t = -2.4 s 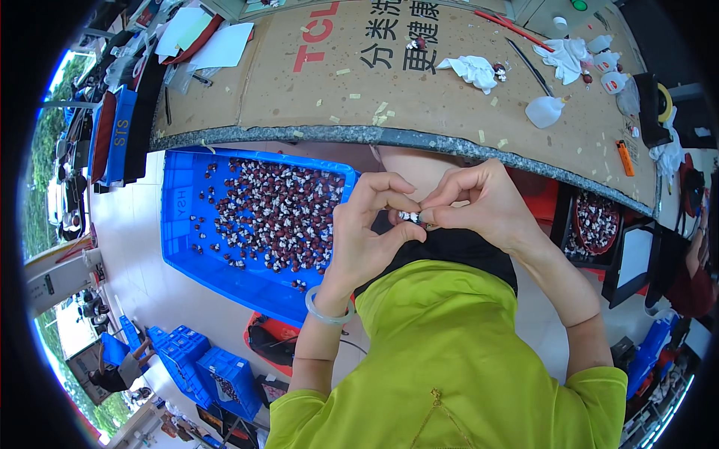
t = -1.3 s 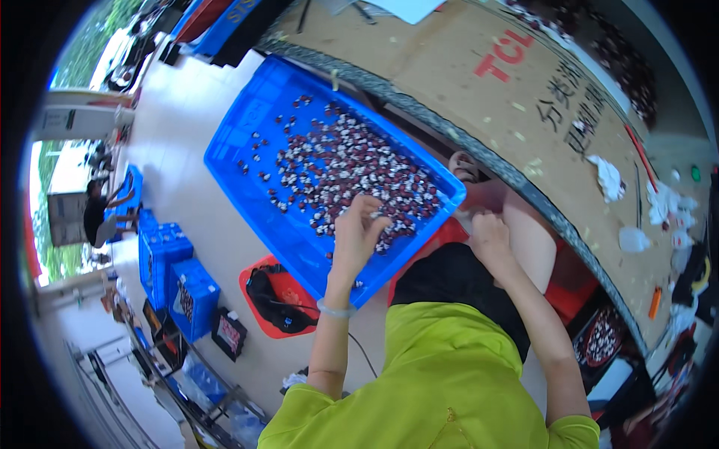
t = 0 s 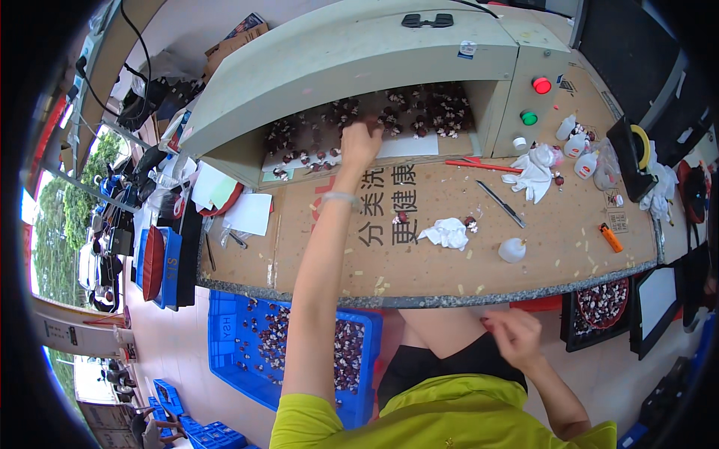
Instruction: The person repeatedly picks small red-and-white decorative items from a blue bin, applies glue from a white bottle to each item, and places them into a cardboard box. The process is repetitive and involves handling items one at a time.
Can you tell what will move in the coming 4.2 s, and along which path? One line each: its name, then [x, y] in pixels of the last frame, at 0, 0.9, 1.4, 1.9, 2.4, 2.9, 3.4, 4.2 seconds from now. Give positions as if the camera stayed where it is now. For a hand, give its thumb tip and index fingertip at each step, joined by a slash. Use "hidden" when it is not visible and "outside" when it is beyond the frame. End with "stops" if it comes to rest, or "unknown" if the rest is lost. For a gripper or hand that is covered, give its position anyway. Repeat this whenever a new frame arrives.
small red-and-white figurine: hidden hidden [442, 286] [442, 304] [439, 304] [439, 306] [438, 307] [437, 313]
white glue bottle with yellow nozzle: [512, 249] [515, 250] [512, 278] [507, 317] [499, 321] [498, 321] [497, 322] [493, 335]
left hand: [379, 131]/[373, 121] [386, 106]/[377, 102] [443, 291]/[436, 270] [449, 312]/[442, 292] [449, 311]/[442, 291] [449, 314]/[443, 291] [449, 315]/[444, 294] [447, 321]/[444, 305]
right hand: [494, 326]/[492, 317] [503, 253]/[513, 234] [506, 285]/[519, 246] [494, 330]/[512, 302] [487, 330]/[502, 305] unknown

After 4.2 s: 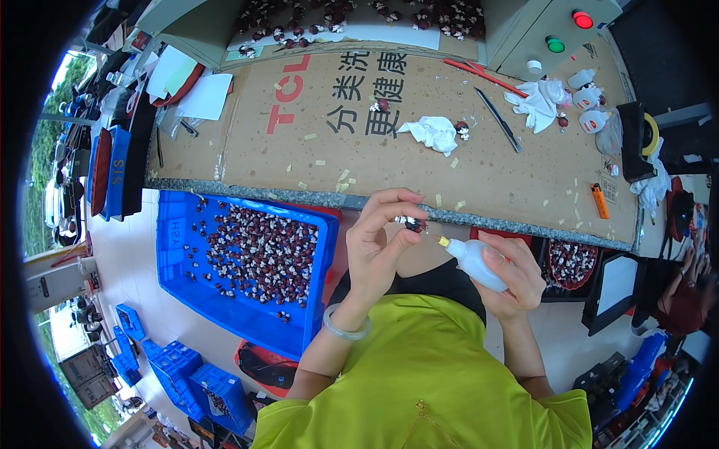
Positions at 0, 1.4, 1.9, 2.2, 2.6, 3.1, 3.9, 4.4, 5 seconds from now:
small red-and-white figurine: [412, 223] [412, 222] [417, 224] [418, 225] [415, 225] [410, 238] [415, 246] [432, 251] [428, 252]
white glue bottle with yellow nozzle: [477, 263] [489, 258] [483, 257] [483, 256] [483, 256] [508, 178] stops
left hand: [424, 236]/[422, 215] [425, 236]/[421, 213] [430, 240]/[424, 214] [430, 241]/[425, 215] [428, 239]/[423, 216] [426, 246]/[417, 232] [427, 257]/[421, 241] [444, 267]/[427, 222] [441, 263]/[426, 215]
right hand: [469, 261]/[484, 247] [464, 264]/[492, 241] [461, 263]/[485, 239] [461, 262]/[485, 239] [464, 264]/[487, 236] [498, 183]/[509, 165] [514, 215]/[566, 183] [447, 254]/[429, 224] [442, 255]/[427, 226]

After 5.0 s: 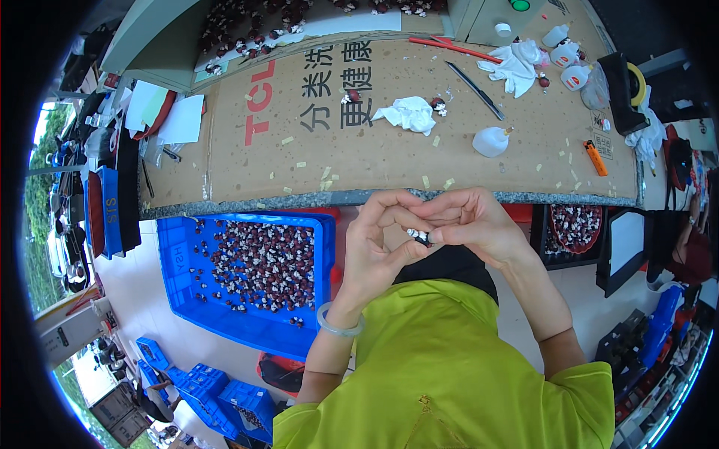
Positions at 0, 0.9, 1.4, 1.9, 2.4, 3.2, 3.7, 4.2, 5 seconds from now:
small red-and-white figurine: [420, 237] [418, 240] [412, 228] [414, 220] [391, 220] hidden hidden hidden hidden
small red-and-white figurine: hidden hidden hidden hidden hidden hidden hidden [398, 177] [413, 201]
white glue bottle with yellow nozzle: [491, 141] [491, 141] [491, 141] [491, 141] [491, 141] [488, 142] [488, 144] [492, 166] [484, 231]
left hand: [434, 247]/[412, 200] [434, 254]/[410, 204] [416, 238]/[410, 188] [419, 230]/[391, 180] [395, 225]/[370, 187] [289, 11]/[287, 4] outside [401, 186]/[396, 155] [412, 209]/[410, 184]
right hand: [435, 238]/[415, 210] [433, 240]/[414, 214] [425, 239]/[427, 217] [426, 224]/[424, 210] [435, 210]/[429, 200] [479, 149]/[491, 130] [477, 154]/[488, 132] [482, 173]/[494, 133] [464, 244]/[489, 208]

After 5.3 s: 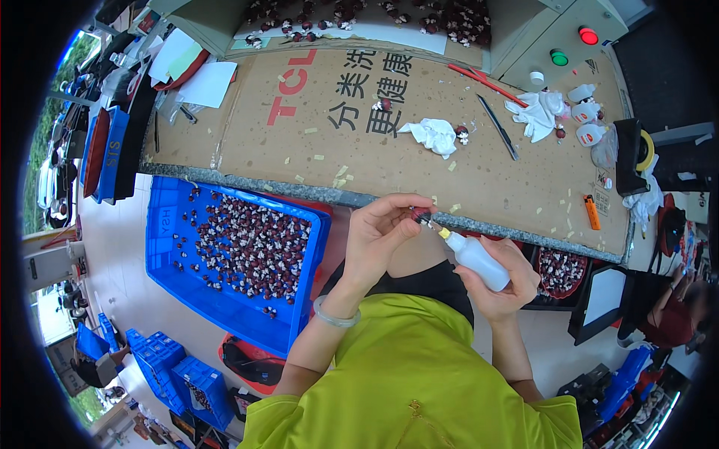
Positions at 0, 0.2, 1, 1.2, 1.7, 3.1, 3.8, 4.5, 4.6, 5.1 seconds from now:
small red-and-white figurine: [422, 216] [422, 215] [421, 215] [422, 216] hidden [442, 244] [449, 230] [438, 240] [439, 240] hidden
white glue bottle with yellow nozzle: [479, 260] [476, 260] [474, 261] [474, 261] [473, 261] [486, 240] [495, 241] [484, 252] [485, 250] [525, 205]
right hand: [456, 266]/[484, 240] [455, 266]/[483, 239] [453, 267]/[481, 240] [453, 267]/[481, 240] [454, 267]/[480, 240] [456, 253]/[453, 233] [454, 243]/[462, 232] [450, 248]/[458, 236] [447, 248]/[456, 236] [501, 199]/[511, 183]

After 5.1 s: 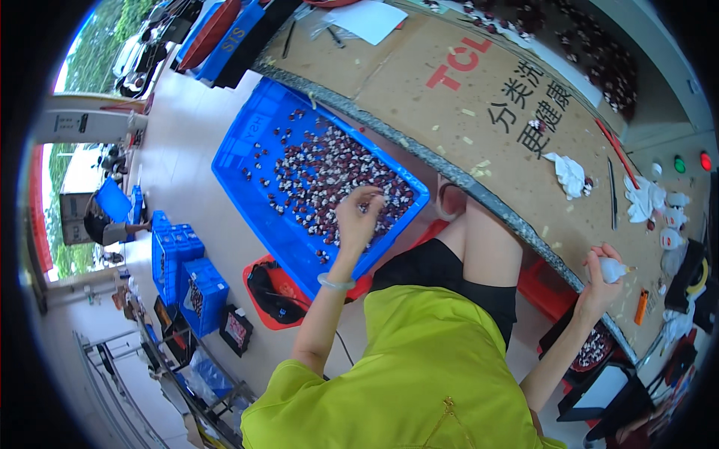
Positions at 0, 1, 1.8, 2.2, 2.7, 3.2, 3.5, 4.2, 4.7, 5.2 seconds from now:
small red-and-white figurine: hidden hidden [544, 238] [545, 254] [547, 245] stops
white glue bottle with yellow nozzle: [608, 269] [596, 261] [596, 268] [578, 281] [579, 298] [570, 302] stops
left hand: [380, 200]/[376, 194] outside [539, 250]/[548, 221] [542, 268]/[554, 245] [540, 254]/[551, 232] stops
right hand: [591, 255]/[604, 245] [576, 245]/[590, 240] [569, 254]/[581, 244] [550, 268]/[562, 257] [557, 301]/[585, 287] [548, 300]/[580, 286] stops

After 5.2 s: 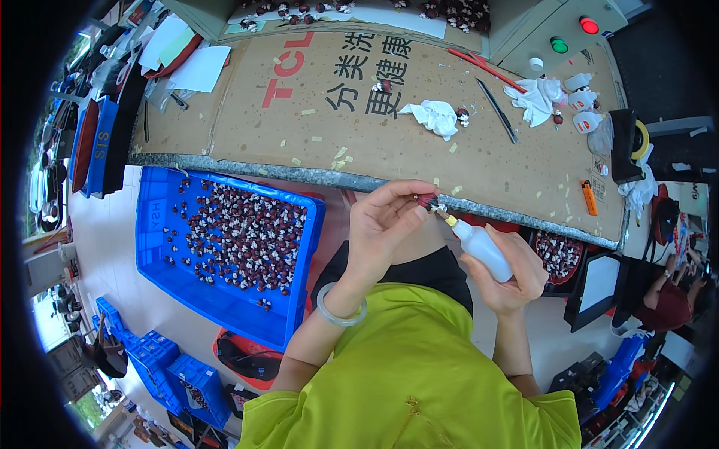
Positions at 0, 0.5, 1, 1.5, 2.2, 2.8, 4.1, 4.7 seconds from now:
small red-and-white figurine: [430, 202] [430, 203] [429, 201] [430, 204] [411, 198] [381, 193] [395, 208] [412, 217]
white glue bottle with yellow nozzle: [484, 250] [483, 250] [483, 249] [502, 208] [507, 156] stops
crumpled white tissue: [433, 117] [433, 117] [433, 117] [433, 117] [433, 117] [436, 132] [419, 79] [419, 79]
left hand: [424, 213]/[427, 184] [425, 212]/[418, 170] [426, 212]/[414, 163] [427, 216]/[412, 162] [408, 212]/[390, 162] [386, 207]/[360, 160] [390, 208]/[375, 156] [402, 227]/[406, 191]
right hand: [464, 253]/[490, 228] [464, 254]/[490, 229] [464, 253]/[490, 227] [492, 215]/[506, 185] [481, 173]/[485, 153] [448, 155]/[450, 132] [411, 218]/[397, 188] [415, 229]/[416, 205]

